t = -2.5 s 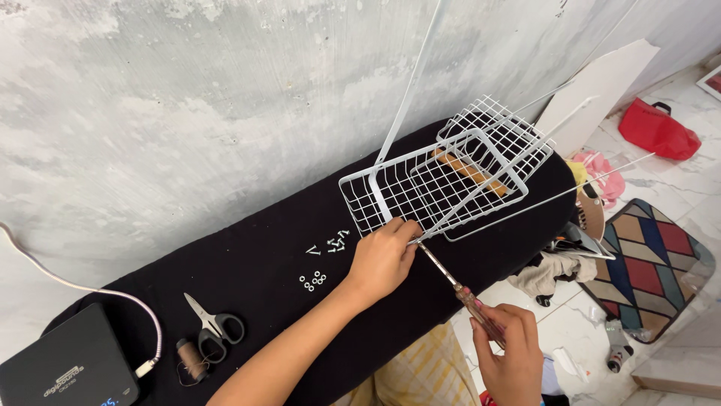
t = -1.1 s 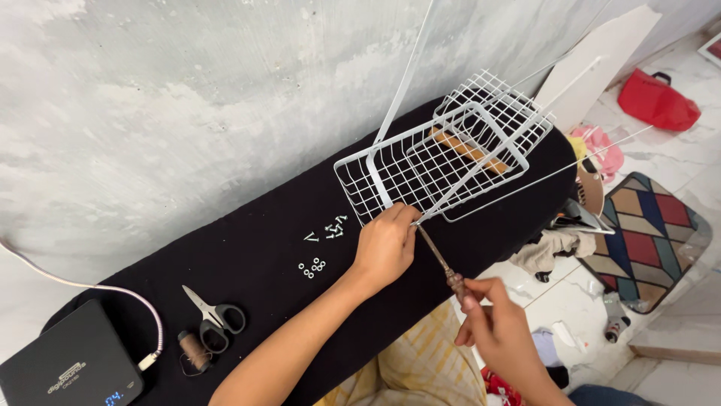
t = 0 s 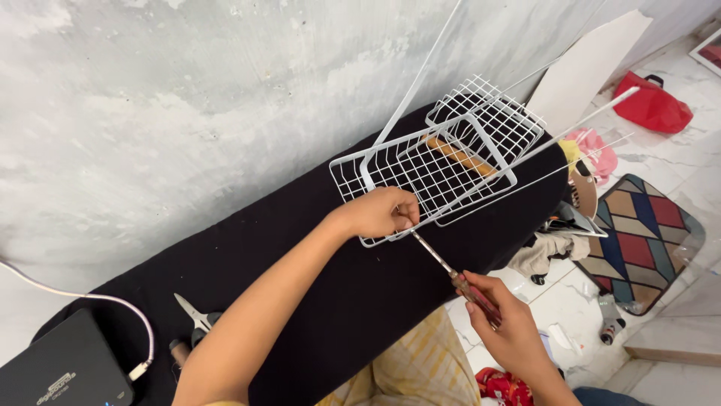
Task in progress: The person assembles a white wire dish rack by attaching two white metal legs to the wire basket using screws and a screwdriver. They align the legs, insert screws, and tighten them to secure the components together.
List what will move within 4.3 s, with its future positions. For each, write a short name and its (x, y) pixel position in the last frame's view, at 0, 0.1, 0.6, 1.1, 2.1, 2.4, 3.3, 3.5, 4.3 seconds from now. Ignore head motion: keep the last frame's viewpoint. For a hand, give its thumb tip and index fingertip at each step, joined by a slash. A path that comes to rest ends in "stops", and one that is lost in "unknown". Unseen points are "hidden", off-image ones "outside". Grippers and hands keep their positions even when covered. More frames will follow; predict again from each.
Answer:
white wire basket: (421, 180) (421, 180) (425, 174) (423, 170) (417, 161) (415, 165) (394, 171) (389, 172) (404, 184)
white U-shaped metal leg: (507, 169) (509, 170) (506, 164) (517, 160) (519, 153) (515, 150) (453, 143) (472, 160) (455, 137)
red-handled screwdriver: (458, 280) (458, 281) (447, 286) (451, 285) (453, 281) (464, 287) (438, 259) stops
left hand: (409, 225)/(413, 222) (410, 229)/(416, 225) (412, 228)/(411, 225) (413, 225)/(409, 223) (412, 237)/(414, 217) (405, 232)/(403, 220) (377, 242)/(370, 235) (365, 241)/(359, 236) (374, 251)/(369, 235)
right hand: (467, 304)/(466, 273) (470, 307)/(469, 277) (452, 308)/(457, 290) (471, 298)/(461, 289) (478, 292)/(459, 284) (488, 299)/(471, 290) (461, 207)/(472, 170) (445, 199)/(443, 188) (427, 169)/(409, 176)

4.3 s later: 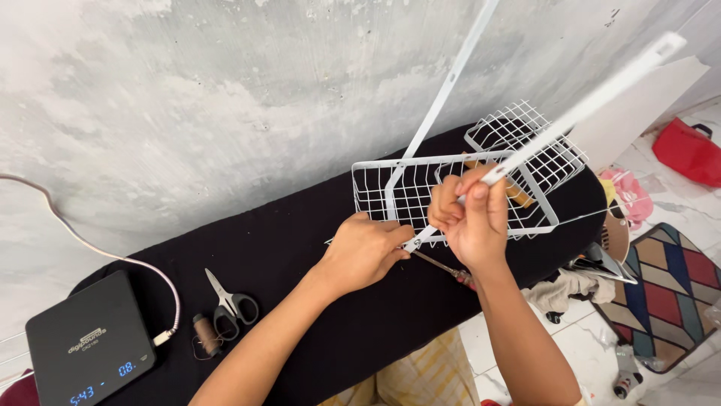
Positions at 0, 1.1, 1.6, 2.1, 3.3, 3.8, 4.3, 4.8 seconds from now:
white wire basket: (448, 197) (439, 194) (437, 193) (440, 195) (441, 183) stops
white U-shaped metal leg: (513, 161) (462, 172) (462, 164) (443, 163) (483, 175) (468, 150) (466, 154) (472, 152)
white U-shaped metal leg: (575, 219) (575, 219) (575, 219) (584, 209) (559, 158) (565, 161) (559, 160) (562, 167)
left hand: (408, 258)/(406, 241) (394, 238)/(386, 231) (397, 239)/(386, 233) (398, 240)/(384, 235) (403, 225)/(394, 220) (403, 225)/(396, 219) (407, 230)/(399, 208) (383, 198)/(372, 182)
right hand: (482, 188)/(462, 192) (431, 198)/(410, 185) (551, 212)/(563, 203) (567, 207)/(578, 205) (501, 196)/(522, 192) (502, 196)/(524, 193) (498, 206)/(519, 184) (517, 239)/(535, 239)

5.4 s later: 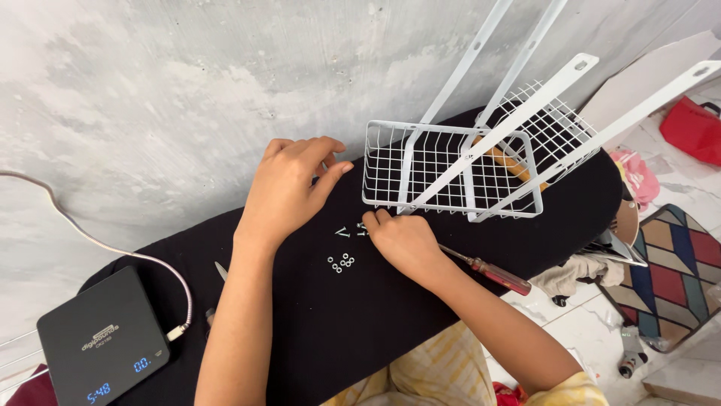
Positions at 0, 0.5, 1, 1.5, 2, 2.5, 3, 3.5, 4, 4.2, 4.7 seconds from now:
white U-shaped metal leg: (489, 141) (489, 141) (489, 141) (489, 141) (489, 141) (489, 141) (489, 141) (479, 120) (477, 127) (472, 123) (479, 131)
white U-shaped metal leg: (584, 150) (584, 150) (583, 140) (584, 137) (585, 137) (590, 136) (613, 142) (551, 124) (548, 122) (525, 122) (507, 141)
small silver screw: hidden (425, 269) (524, 240) (490, 212) (488, 209) (487, 205) (487, 205) hidden hidden hidden (487, 213)
left hand: (348, 166)/(340, 154) (422, 228)/(414, 227) (485, 215)/(493, 189) (480, 210)/(478, 207) (478, 210)/(477, 207) (481, 206)/(479, 205) (480, 208)/(488, 197) (481, 208)/(488, 194) (484, 208)/(495, 188) (483, 213)/(491, 195) (484, 213)/(481, 205)
right hand: (381, 228)/(379, 224) (426, 275)/(433, 268) (527, 247)/(527, 241) (494, 218)/(495, 215) (494, 213)/(493, 208) (492, 207)/(498, 207) (492, 205)/(494, 198) (486, 231)/(492, 233) (383, 271)/(365, 248) (365, 265)/(360, 256) (354, 262)/(355, 253)

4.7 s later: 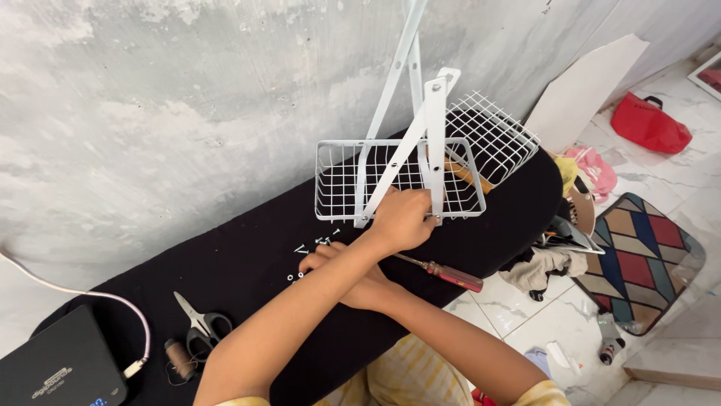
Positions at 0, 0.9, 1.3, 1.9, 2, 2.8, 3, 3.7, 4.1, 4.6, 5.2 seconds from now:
white U-shaped metal leg: (406, 147) (401, 148) (403, 148) (400, 149) (398, 154) (413, 161) stops
white U-shaped metal leg: (436, 152) (430, 154) (434, 150) (411, 160) (412, 163) (407, 175) (403, 174) stops
small silver nut: hidden hidden hidden (468, 240) (477, 200) (443, 212) stops
right hand: (313, 283)/(312, 274) (311, 277)/(314, 269) (310, 285)/(311, 275) (468, 240)/(466, 238) (475, 206)/(475, 204) (438, 216)/(432, 214) (437, 217)/(431, 214) (436, 218)/(427, 214) (440, 218)/(428, 213) (435, 216)/(424, 213) (437, 218)/(433, 216)

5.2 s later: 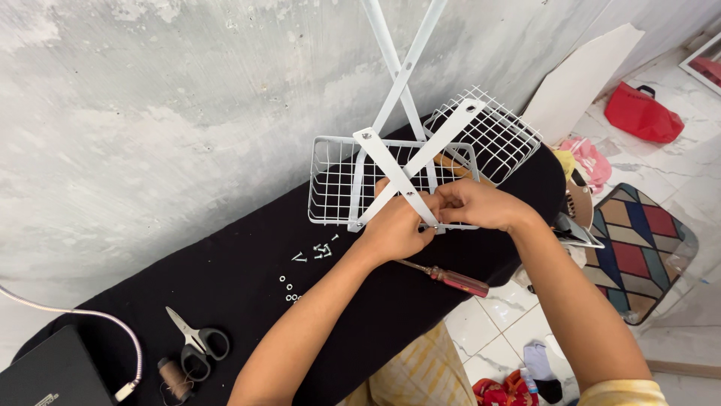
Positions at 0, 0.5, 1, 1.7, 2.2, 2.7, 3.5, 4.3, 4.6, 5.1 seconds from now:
white U-shaped metal leg: (415, 164) (415, 163) (416, 163) (410, 155) (406, 152) (400, 150) (404, 147) (405, 149) (408, 154) (409, 154)
white U-shaped metal leg: (399, 178) (396, 176) (398, 176) (393, 169) (392, 170) (387, 168) (391, 164) (400, 162) (406, 168) (410, 170)
red-handled screwdriver: (437, 273) (437, 273) (437, 273) (438, 271) (480, 285) (468, 282) (464, 284) (456, 285) stops
left hand: (431, 233)/(430, 224) (431, 233)/(429, 224) (431, 233)/(433, 223) (437, 230)/(436, 221) (438, 230)/(441, 221) (440, 224)/(441, 221) (437, 220)/(455, 200) (438, 220)/(452, 194) stops
right hand: (439, 220)/(435, 218) (436, 217)/(427, 214) (438, 206)/(436, 215) (444, 295)/(448, 267) (489, 298)/(490, 284) (475, 296)/(475, 284) (470, 299)/(472, 288) (473, 307)/(468, 289) (454, 315)/(464, 297) (456, 312)/(458, 296)

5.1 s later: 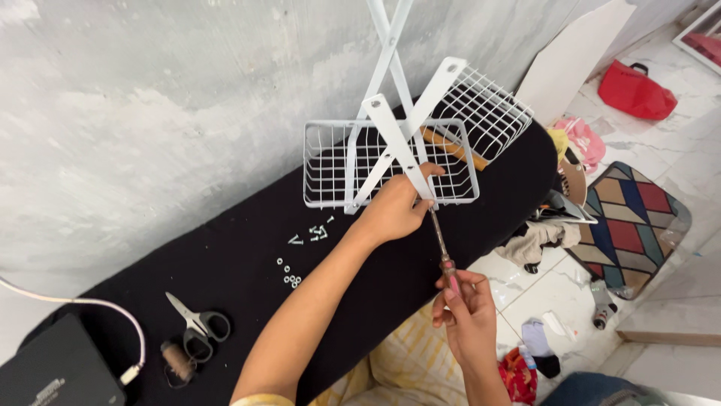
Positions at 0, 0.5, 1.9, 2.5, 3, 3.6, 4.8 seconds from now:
white U-shaped metal leg: (401, 135) (400, 138) (403, 139) (405, 141) (394, 120) (390, 109) (409, 121)
white U-shaped metal leg: (402, 151) (401, 155) (381, 157) (383, 157) (391, 135) (389, 127) (397, 141)
red-handled screwdriver: (447, 266) (449, 267) (444, 271) (447, 270) (473, 255) (485, 239) (477, 244)
small silver screw: (434, 205) (434, 209) (441, 208) (440, 207) (443, 204) (448, 194) (449, 193)
left hand: (429, 203)/(442, 175) (430, 203)/(441, 176) (436, 205)/(444, 181) (434, 203)/(445, 179) (439, 193)/(446, 166) (443, 181)/(444, 162) (446, 184)/(447, 162)
right hand: (452, 290)/(455, 275) (457, 288)/(454, 276) (461, 287)/(434, 280) (466, 287)/(438, 280) (483, 288)/(497, 275) (509, 261)/(520, 264) (500, 269)/(504, 252)

